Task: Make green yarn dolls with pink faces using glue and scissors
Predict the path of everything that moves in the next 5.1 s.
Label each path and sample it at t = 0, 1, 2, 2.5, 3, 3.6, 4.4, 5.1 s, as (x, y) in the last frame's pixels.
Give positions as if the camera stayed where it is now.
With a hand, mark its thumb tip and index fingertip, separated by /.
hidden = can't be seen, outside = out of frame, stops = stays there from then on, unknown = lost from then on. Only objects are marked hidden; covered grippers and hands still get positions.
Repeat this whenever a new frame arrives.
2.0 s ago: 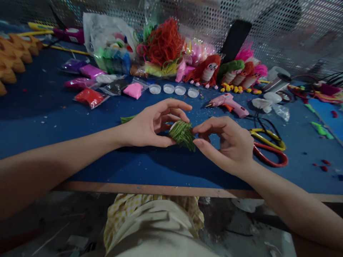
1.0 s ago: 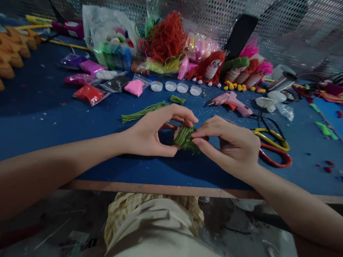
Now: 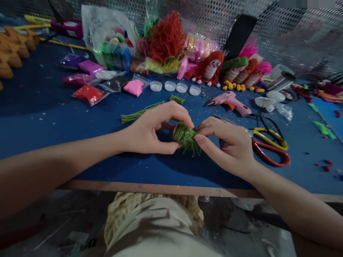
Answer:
green yarn doll with pink face: (185, 136) (184, 137) (184, 134) (185, 135) (178, 116) (181, 115) (184, 125) (186, 131)
left hand: (177, 144)/(192, 131) (175, 148)/(197, 121) (176, 145)/(195, 117) (174, 146)/(196, 118) (175, 130)/(180, 91) (178, 129)/(180, 87) (178, 141)/(191, 97) (181, 147)/(195, 106)
right hand: (195, 137)/(197, 146) (190, 137)/(195, 141) (185, 143)/(186, 146) (193, 139)/(197, 146) (194, 135)/(205, 151) (186, 136)/(187, 140) (209, 124)/(202, 128) (198, 136)/(191, 134)

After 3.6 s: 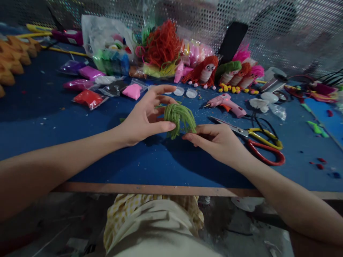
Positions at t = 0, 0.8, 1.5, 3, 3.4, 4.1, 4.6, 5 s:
green yarn doll with pink face: (177, 117) (181, 127) (182, 133) (183, 140) (182, 133) stops
left hand: (175, 131)/(176, 91) (176, 142)/(186, 100) (178, 148)/(190, 108) (176, 151)/(194, 111) (177, 146)/(189, 102) (176, 147)/(191, 106) stops
right hand: (183, 137)/(184, 141) (204, 125)/(198, 129) (194, 137)/(187, 136) (222, 119)/(216, 130) (208, 130)/(201, 125) (204, 139)/(203, 127) (211, 123)/(203, 112) (213, 127)/(199, 137)

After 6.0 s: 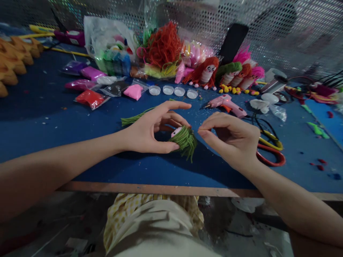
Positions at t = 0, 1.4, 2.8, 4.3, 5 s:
green yarn doll with pink face: (184, 139) (182, 141) (182, 140) (187, 132) (178, 124)
scissors with red and yellow handles: (259, 143) (259, 143) (259, 143) (259, 143) (248, 137)
left hand: (177, 151)/(194, 109) (177, 150)/(194, 111) (175, 150)/(194, 110) (195, 142)/(192, 125) (186, 126)/(184, 117)
right hand: (200, 131)/(199, 134) (195, 135)/(190, 137) (192, 133)/(188, 131) (192, 134)/(192, 127) (262, 148)/(259, 145)

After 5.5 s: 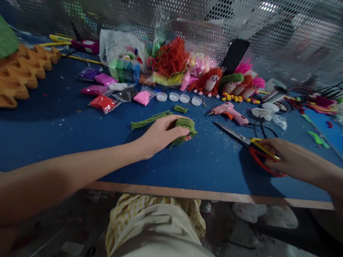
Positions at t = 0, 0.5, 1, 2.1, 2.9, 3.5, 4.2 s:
scissors with red and yellow handles: (251, 144) (274, 135) (263, 138) (241, 144) (242, 144) (243, 144) (222, 142)
left hand: (192, 129)/(192, 126) (192, 127)/(192, 125) (192, 127)/(190, 125) (195, 133)/(194, 125) (197, 135)/(195, 127) (191, 130)/(191, 120) (188, 125)/(188, 128)
right hand: (265, 159)/(258, 149) (258, 140)/(266, 149) (240, 142)/(269, 146) (232, 148)/(256, 148) (233, 157)/(258, 149) (236, 154)/(255, 145) (235, 139)/(232, 135)

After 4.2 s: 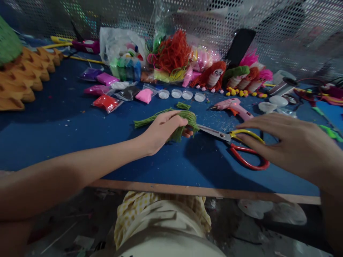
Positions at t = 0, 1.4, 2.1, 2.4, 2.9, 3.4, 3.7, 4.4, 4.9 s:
green yarn doll with pink face: (185, 123) (191, 130) (187, 123) (191, 125) (191, 121) (190, 121) (190, 122) (193, 130) (193, 132)
scissors with red and yellow handles: (230, 139) (230, 139) (230, 139) (230, 139) (230, 139) (227, 134) (230, 132) (266, 144) (266, 144)
left hand: (191, 122)/(191, 124) (201, 141)/(200, 131) (191, 128)/(196, 118) (204, 136)/(200, 120) (199, 137)/(196, 114) (196, 137)/(192, 115) (193, 137)/(195, 113) (190, 137)/(196, 122) (188, 136)/(199, 126)
right hand: (240, 135)/(237, 130) (205, 130)/(201, 135) unknown

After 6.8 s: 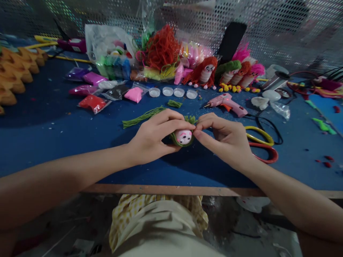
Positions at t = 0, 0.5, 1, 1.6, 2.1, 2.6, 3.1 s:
green yarn doll with pink face: (183, 136) (183, 136) (184, 126) (172, 120) (171, 117) (174, 116) (174, 117)
scissors with red and yellow handles: (249, 141) (249, 141) (249, 141) (238, 135) (254, 116) (233, 127) (230, 128)
left hand: (179, 138)/(193, 129) (179, 139)/(192, 130) (187, 144)/(184, 118) (165, 109)/(180, 113) (164, 105)/(176, 112) (164, 109)/(184, 114) (166, 111)/(180, 114)
right hand: (194, 132)/(196, 136) (195, 132)/(196, 136) (201, 126)/(201, 132) (248, 145)/(244, 139) (229, 123)/(261, 118) (213, 133)/(241, 127) (211, 135)/(239, 129)

